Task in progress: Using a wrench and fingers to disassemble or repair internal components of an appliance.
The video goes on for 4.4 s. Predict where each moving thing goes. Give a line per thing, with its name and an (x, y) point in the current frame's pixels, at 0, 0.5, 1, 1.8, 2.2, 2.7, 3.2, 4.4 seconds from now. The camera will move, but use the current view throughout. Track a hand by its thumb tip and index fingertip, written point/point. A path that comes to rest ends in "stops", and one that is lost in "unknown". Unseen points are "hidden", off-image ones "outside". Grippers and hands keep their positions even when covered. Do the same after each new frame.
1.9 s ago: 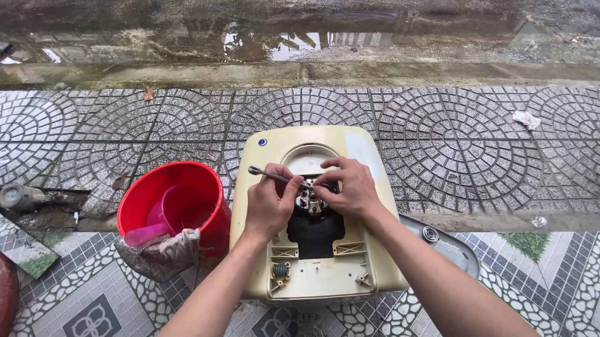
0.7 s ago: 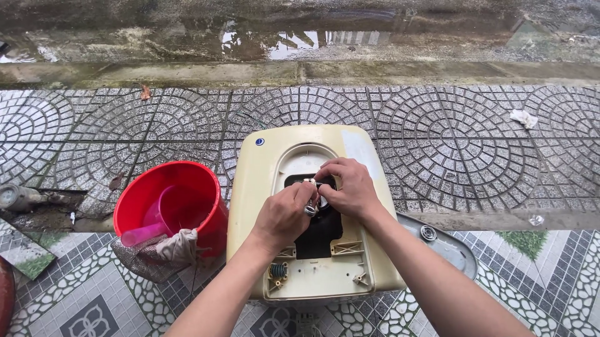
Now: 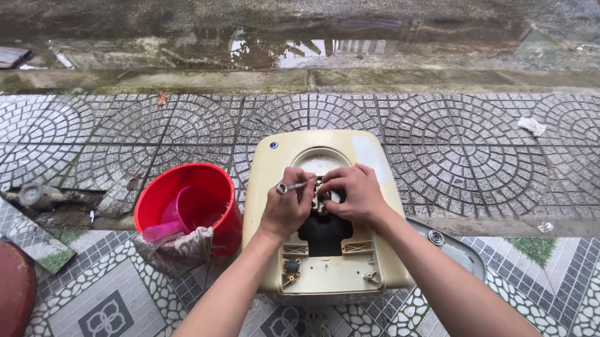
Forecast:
metal combination wrench: (294, 187) (291, 180) (294, 181) (303, 182) (290, 178) (282, 175) (302, 185) (338, 178)
left hand: (315, 180)/(307, 182) (308, 175)/(301, 175) (311, 178)/(303, 179) (322, 186)/(311, 186) (306, 177)/(298, 179) (298, 170)/(293, 175) (320, 186)/(312, 188) (331, 183)/(330, 186)
right hand: (326, 204)/(321, 193) (320, 197)/(323, 193) (324, 196)/(323, 194) (329, 197)/(326, 188) (327, 198)/(324, 189) (321, 195)/(324, 194) (343, 179)/(328, 178) (337, 184)/(339, 186)

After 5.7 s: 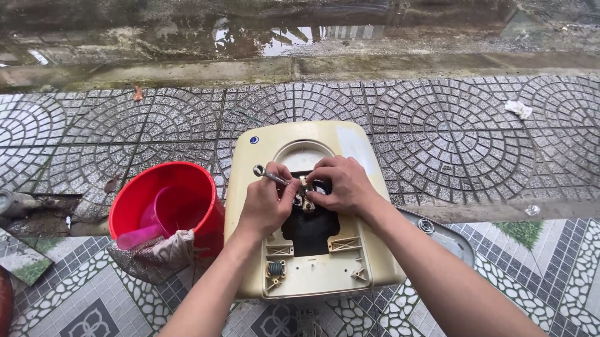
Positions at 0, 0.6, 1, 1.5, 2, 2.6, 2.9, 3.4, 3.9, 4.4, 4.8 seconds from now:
metal combination wrench: (278, 180) (308, 177) (319, 167) (298, 174) (291, 183) (320, 179) (304, 180) (318, 179) (329, 170) (271, 167) (261, 162)
left hand: (299, 181)/(286, 180) (317, 182)/(307, 181) (321, 180)/(309, 176) (309, 182)/(307, 183) (312, 187)/(301, 184) (319, 184)/(309, 183) (314, 185)/(306, 185) (304, 184)/(309, 182) (304, 185)/(313, 179) (295, 168)/(281, 171) (282, 157)/(274, 164)
right hand: (307, 195)/(307, 184) (308, 197)/(313, 190) (310, 196)/(320, 191) (309, 198)/(313, 187) (308, 198)/(305, 171) (313, 199)/(310, 173) (309, 198)/(308, 174) (308, 199)/(311, 178) (309, 196)/(322, 183) (306, 196)/(308, 185) (305, 193)/(309, 189)

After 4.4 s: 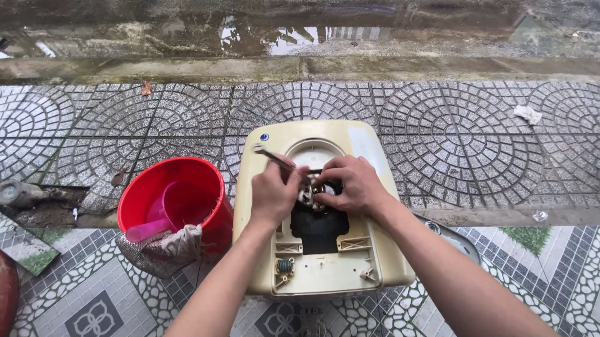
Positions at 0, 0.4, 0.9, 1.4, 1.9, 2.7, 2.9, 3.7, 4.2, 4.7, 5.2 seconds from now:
metal combination wrench: (282, 164) (272, 159) (273, 157) (290, 168) (289, 165) (302, 171) (302, 170) (288, 163) (296, 168) (310, 171) (303, 143)
left hand: (307, 165)/(292, 168) (293, 154)/(285, 161) (293, 156)/(286, 160) (310, 171)/(299, 170) (307, 166)/(299, 167) (315, 176)/(309, 175) (319, 179)/(310, 177) (306, 163)/(294, 166) (314, 173)/(304, 174) (323, 180)/(312, 178) (322, 152)/(307, 149)
right hand: (316, 194)/(318, 183) (315, 192)/(318, 187) (317, 192)/(316, 181) (331, 179)/(323, 170) (352, 186)/(343, 161) (338, 185)/(328, 171) (329, 195)/(321, 182) (316, 192)/(321, 189) (339, 181)/(321, 165) (325, 184)/(323, 175) (316, 193)/(321, 187)

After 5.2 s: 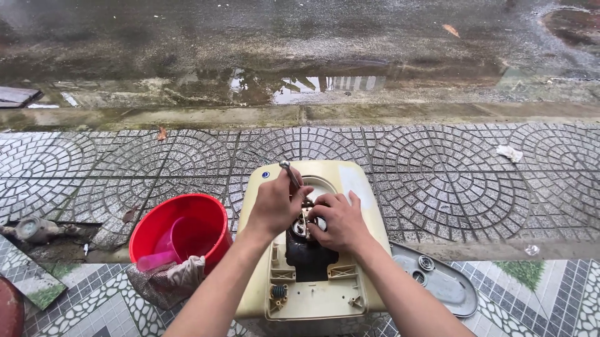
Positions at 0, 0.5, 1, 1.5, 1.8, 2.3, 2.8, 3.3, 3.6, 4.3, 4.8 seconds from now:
metal combination wrench: (294, 181) (298, 198) (273, 198) (281, 205) (288, 210) (294, 212) (286, 208) (287, 208) (292, 212) stops
left hand: (311, 188)/(298, 186) (308, 209)/(307, 206) (285, 198)/(283, 202) (297, 206)/(287, 208) (302, 211)/(296, 211) (309, 216)/(301, 215) (305, 210)/(295, 211) (304, 211)/(296, 212) (309, 218)/(299, 215) stops
right hand: (307, 225)/(312, 220) (318, 224)/(313, 212) (319, 240)/(308, 212) (310, 245)/(306, 209) stops

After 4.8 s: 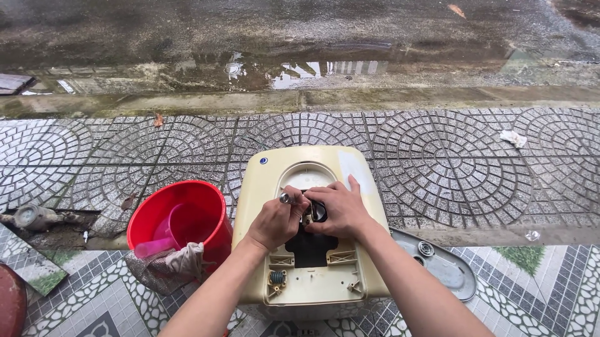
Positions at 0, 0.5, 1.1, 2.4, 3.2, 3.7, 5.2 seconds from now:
metal combination wrench: (292, 202) (288, 203) (291, 198) (278, 194) (278, 194) (278, 194) (287, 196)
left hand: (306, 204)/(300, 203) (304, 202)/(296, 204) (309, 202)/(298, 201) (293, 190)/(284, 192) (293, 191)/(284, 193) (292, 189)/(282, 191) (304, 198)/(295, 199)

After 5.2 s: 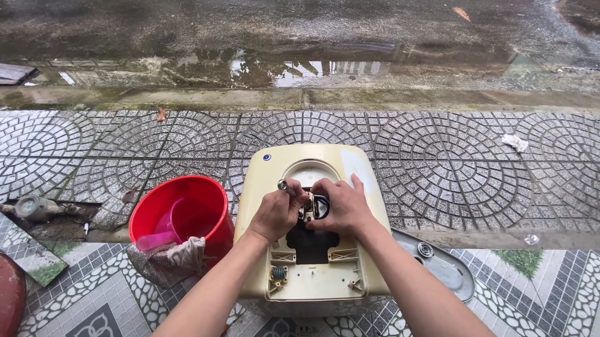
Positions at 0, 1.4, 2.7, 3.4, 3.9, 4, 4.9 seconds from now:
right hand: (308, 228)/(314, 193) (302, 212)/(309, 196) (308, 225)/(311, 184) (307, 205)/(309, 202) (314, 217)/(311, 186) (314, 222)/(310, 184) (311, 216)/(311, 196)

